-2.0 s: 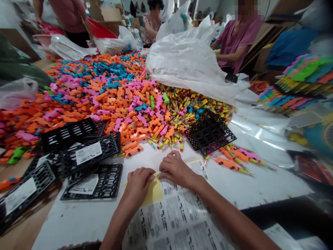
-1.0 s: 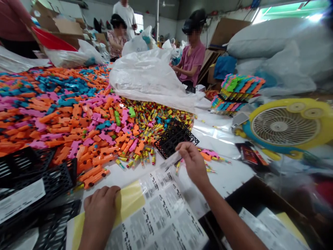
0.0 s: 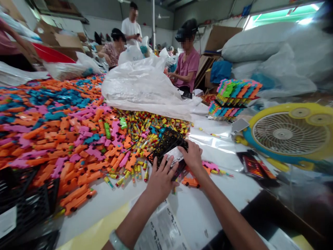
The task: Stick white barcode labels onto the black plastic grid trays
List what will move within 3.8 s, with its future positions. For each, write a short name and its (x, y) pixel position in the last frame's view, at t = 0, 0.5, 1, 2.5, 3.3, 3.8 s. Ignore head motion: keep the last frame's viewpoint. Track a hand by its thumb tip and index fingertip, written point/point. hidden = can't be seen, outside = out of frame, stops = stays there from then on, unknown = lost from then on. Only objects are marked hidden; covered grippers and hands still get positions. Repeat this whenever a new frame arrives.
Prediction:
yellow backing sheet of labels: (138, 229) (138, 229) (138, 229) outside (141, 233) (141, 233)
black plastic grid tray: (168, 153) (109, 176) outside outside stops
black plastic grid tray: hidden hidden (165, 160) (165, 160) (165, 160) (167, 150)
white barcode label: (174, 156) (115, 168) outside outside stops
white barcode label: hidden hidden (134, 225) (145, 237) (179, 180) (190, 171)

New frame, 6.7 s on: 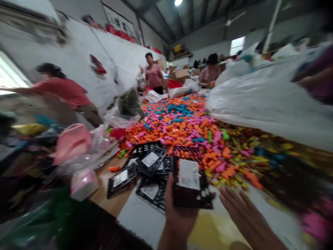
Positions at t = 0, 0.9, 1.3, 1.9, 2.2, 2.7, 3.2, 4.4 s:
yellow backing sheet of labels: (219, 233) (219, 233) outside outside (210, 244) outside stops
black plastic grid tray: (190, 178) (160, 152) stops
black plastic grid tray: (294, 182) (294, 182) (294, 182) (294, 182) (294, 182) (294, 182) (294, 170) (212, 152)
white barcode label: hidden outside outside outside outside (304, 180) (297, 174) (217, 153)
left hand: (173, 175)/(194, 170) (239, 226)/(234, 209) (248, 219)/(254, 226) (250, 221)/(259, 234) (242, 211)/(247, 220) (261, 195)/(261, 191) (312, 217)/(309, 193) (227, 172)/(216, 143)
right hand: (233, 248)/(224, 204) (259, 231)/(259, 205) (267, 234)/(259, 224) (278, 234)/(267, 232) outside (313, 171)/(309, 173) (292, 168)/(302, 164) (278, 208)/(267, 180)

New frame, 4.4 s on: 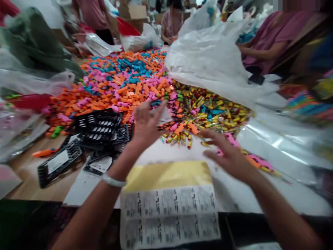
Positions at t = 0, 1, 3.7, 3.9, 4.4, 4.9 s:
yellow backing sheet of labels: (169, 203) hidden (171, 181) (171, 181) (168, 191) (176, 197)
black plastic grid tray: (160, 115) hidden (96, 126) stops
stack of black grid trays: hidden hidden (285, 178) (229, 144) (219, 147) (223, 148)
white barcode label: (164, 115) hidden (95, 125) stops
right hand: (201, 149)/(198, 131) (267, 186)/(258, 179) (269, 179)/(269, 164) (224, 153)/(215, 143) (217, 145)/(211, 139) (180, 133)/(175, 126)

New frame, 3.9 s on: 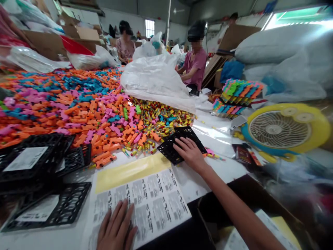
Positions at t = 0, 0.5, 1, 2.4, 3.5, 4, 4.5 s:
yellow backing sheet of labels: (138, 198) (137, 208) (145, 211) (142, 197) (142, 197) (149, 205) (148, 206)
stack of black grid trays: (182, 144) (176, 149) (179, 149) stops
white barcode label: (103, 204) (103, 204) (103, 204) (156, 135) stops
white barcode label: (121, 195) (121, 195) (121, 195) (121, 195) (121, 195) (121, 195) (130, 199)
left hand: (132, 226)/(134, 206) (102, 224)/(94, 210) (92, 223)/(89, 216) (100, 190)/(94, 201) (107, 184)/(100, 181) (115, 197)/(118, 197) (122, 188)/(126, 185)
right hand: (181, 153)/(173, 146) (175, 147)/(170, 144) (140, 144)/(134, 139) (158, 130)/(161, 131) (144, 175)/(141, 175) (126, 191)/(121, 189) (130, 190)/(128, 183)

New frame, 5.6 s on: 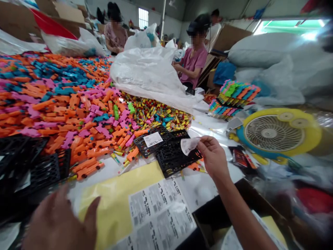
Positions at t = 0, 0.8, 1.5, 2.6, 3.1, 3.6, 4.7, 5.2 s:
yellow backing sheet of labels: (135, 212) (135, 212) (135, 212) (135, 212) (135, 212) (135, 212) (135, 235) (132, 235)
black plastic grid tray: (152, 140) (152, 140) (152, 140) (154, 139) (121, 137) (41, 151) stops
black plastic grid tray: hidden (161, 136) (152, 168) (151, 145) (120, 141) (39, 144) stops
white barcode label: (190, 145) (199, 146) (151, 168) (143, 147) (109, 144) (42, 146) stops
left hand: (105, 194)/(88, 181) (154, 136)/(157, 135) (131, 179)/(133, 173) (115, 144)/(123, 146) (77, 150)/(79, 147) (56, 249)/(37, 242) outside outside
right hand: (198, 143)/(201, 140) (206, 145)/(208, 140) (160, 152)/(176, 137) (169, 128)/(169, 126) (149, 135)/(144, 132) (142, 194)/(136, 190) outside outside

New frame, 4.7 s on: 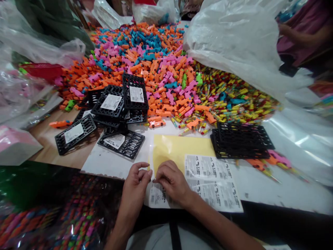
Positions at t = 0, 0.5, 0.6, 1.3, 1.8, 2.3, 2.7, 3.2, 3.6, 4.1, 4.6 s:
yellow backing sheet of labels: (190, 174) (183, 174) (182, 173) (186, 162) (186, 162) (186, 162) (186, 162) (181, 170) (184, 171) stops
black plastic grid tray: (242, 138) (242, 138) (242, 138) (242, 138) (235, 135) (245, 130) (156, 89) (160, 105) stops
white barcode label: (157, 194) (157, 189) (166, 186) (246, 128) (236, 132) (239, 128) (156, 91) (160, 105) stops
left hand: (154, 170)/(148, 166) (149, 166)/(142, 160) (146, 164)/(139, 158) (244, 143)/(248, 126) (237, 154)/(239, 136) (248, 146)/(246, 115) (175, 104)/(164, 91) (154, 167)/(139, 158) (157, 170)/(154, 163) (156, 167)/(155, 162) (155, 167)/(153, 162)
right hand: (156, 176)/(158, 182) (168, 183)/(166, 189) (183, 177)/(185, 182) (252, 121)/(252, 125) (252, 127)/(264, 123) (282, 116)/(288, 109) (223, 141)/(218, 138) (193, 155)/(190, 145) (166, 178)/(162, 171) (167, 173)/(164, 176) (169, 175)/(165, 177)

